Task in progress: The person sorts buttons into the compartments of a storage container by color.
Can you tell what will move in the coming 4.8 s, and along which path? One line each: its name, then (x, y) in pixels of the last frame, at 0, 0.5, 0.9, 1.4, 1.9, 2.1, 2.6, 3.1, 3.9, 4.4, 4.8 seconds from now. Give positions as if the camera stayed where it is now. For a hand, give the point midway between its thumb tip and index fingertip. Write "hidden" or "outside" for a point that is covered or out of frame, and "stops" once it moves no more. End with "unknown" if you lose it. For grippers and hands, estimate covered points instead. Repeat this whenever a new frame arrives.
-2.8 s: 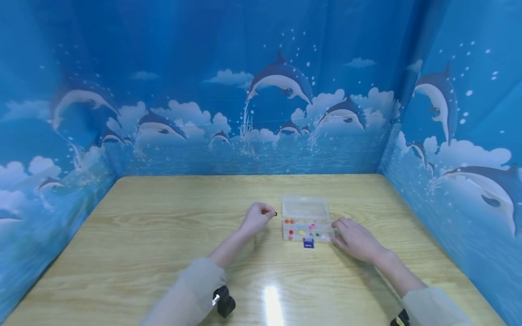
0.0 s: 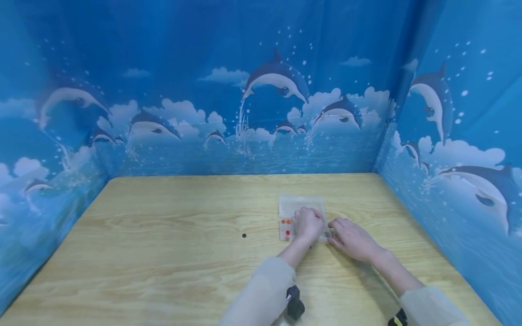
left hand: (321, 220) (320, 216) (319, 214) (308, 215) (285, 213) (276, 211) (256, 209) (241, 224) (243, 235) stops

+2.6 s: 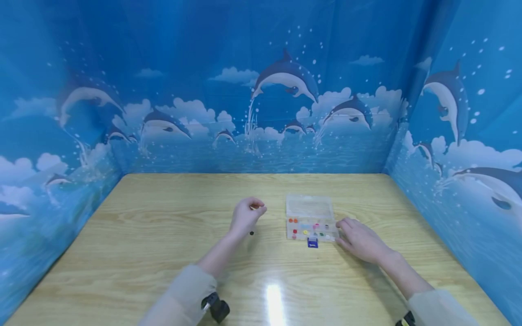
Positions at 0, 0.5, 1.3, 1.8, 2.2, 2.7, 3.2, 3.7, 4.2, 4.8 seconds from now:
small black button: (252, 233) (252, 233) (252, 233) (252, 233) (251, 234) (262, 224) (282, 215) (298, 214) (314, 217) (328, 219)
left hand: (264, 207) (249, 221) (250, 233) (250, 235) (249, 234) (260, 224) (280, 216) (297, 215) (313, 217) (325, 219)

